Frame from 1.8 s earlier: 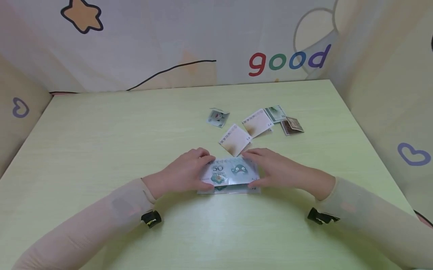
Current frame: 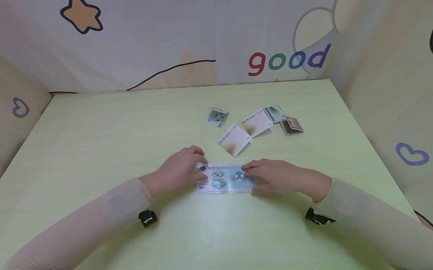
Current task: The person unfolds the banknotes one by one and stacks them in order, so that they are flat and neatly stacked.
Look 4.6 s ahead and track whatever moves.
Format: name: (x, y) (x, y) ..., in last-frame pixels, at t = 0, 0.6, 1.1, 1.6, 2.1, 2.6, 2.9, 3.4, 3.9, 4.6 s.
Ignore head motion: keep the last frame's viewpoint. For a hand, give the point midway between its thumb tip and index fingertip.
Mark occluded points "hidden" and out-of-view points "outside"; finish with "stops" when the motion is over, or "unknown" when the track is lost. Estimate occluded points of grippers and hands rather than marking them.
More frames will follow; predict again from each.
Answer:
pink 20 banknote: (234, 140) (234, 140) (240, 136) (238, 135) (228, 144) (221, 151) (226, 151) (227, 153) stops
left hand: (211, 169) (233, 132) (240, 131) (237, 132) (228, 134) (221, 138) (224, 138) (220, 139) (211, 154) (216, 157)
right hand: (248, 181) (247, 180) (248, 181) (247, 180) (245, 176) (240, 153) stops

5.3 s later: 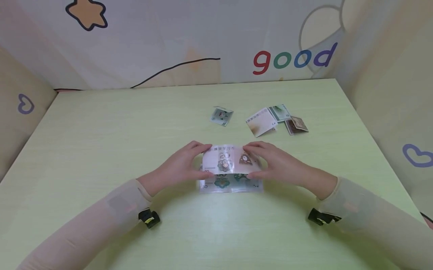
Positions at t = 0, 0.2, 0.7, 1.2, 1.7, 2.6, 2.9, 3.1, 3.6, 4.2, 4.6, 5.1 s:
pink 20 banknote: (232, 159) (231, 163) (230, 169) (228, 174) (229, 177) stops
left hand: (215, 159) (216, 164) (214, 170) (214, 173) (213, 174) (210, 184) (209, 185) (207, 186) (208, 183) (208, 179) (209, 178) (211, 169)
right hand: (245, 160) (244, 164) (244, 169) (243, 173) (246, 177) (247, 178) (247, 178) (247, 178) (260, 139) (274, 122) (272, 124) (271, 125)

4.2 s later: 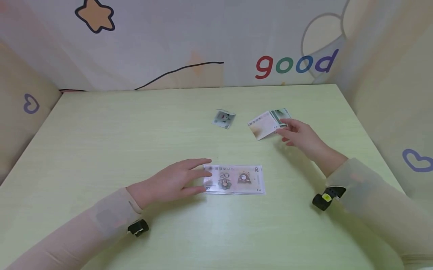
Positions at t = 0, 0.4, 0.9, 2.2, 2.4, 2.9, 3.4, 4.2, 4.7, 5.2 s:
pink 20 banknote: (263, 124) (263, 125) (262, 126) (238, 138) (237, 139) (238, 147) (233, 150) (235, 151) (234, 152) (234, 160)
left hand: (211, 181) (212, 179) (214, 170) (243, 134) (242, 133) (241, 135) (231, 135) (224, 151) (229, 154) (225, 161)
right hand: (276, 125) (274, 127) (273, 128) (248, 145) (246, 145) (240, 153) (244, 154) (246, 152) (242, 154) (244, 159)

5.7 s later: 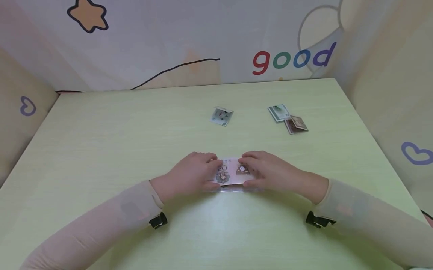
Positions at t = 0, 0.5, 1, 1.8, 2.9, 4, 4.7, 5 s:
pink 20 banknote: (231, 171) (230, 175) (231, 176) (230, 175) (234, 180) stops
green 2 banknote with a cat picture: (222, 116) (222, 116) (222, 116) (222, 116) (222, 116) (224, 117) (220, 125) (222, 130)
left hand: (222, 172) (222, 178) (225, 187) (214, 191) (211, 116) (216, 112) (209, 114) (210, 121)
right hand: (242, 170) (242, 181) unknown

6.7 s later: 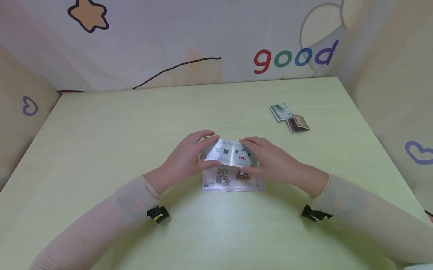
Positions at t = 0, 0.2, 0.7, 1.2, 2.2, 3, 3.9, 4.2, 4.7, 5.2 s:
green 2 banknote with a cat picture: (231, 153) (231, 156) (231, 154) (232, 160) (232, 175) stops
left hand: (221, 150) (223, 155) (227, 157) (224, 160) (221, 175) (223, 184) (215, 190) (215, 189) (216, 188) (217, 182)
right hand: (241, 154) (241, 156) (240, 153) (242, 159) (243, 172) (250, 189) (249, 188) (250, 185) (260, 149) (277, 109)

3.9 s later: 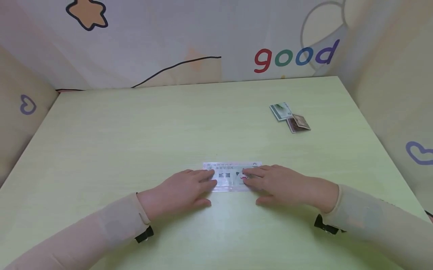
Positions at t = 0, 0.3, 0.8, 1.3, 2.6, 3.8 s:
folded green and white banknote: (281, 111) (281, 111) (281, 111) (281, 111) (277, 111) (247, 129)
left hand: (215, 190) (215, 189) (215, 188) (217, 182) (212, 177) (233, 140)
right hand: (249, 188) (250, 185) (260, 149) (277, 109) (278, 112) (252, 131)

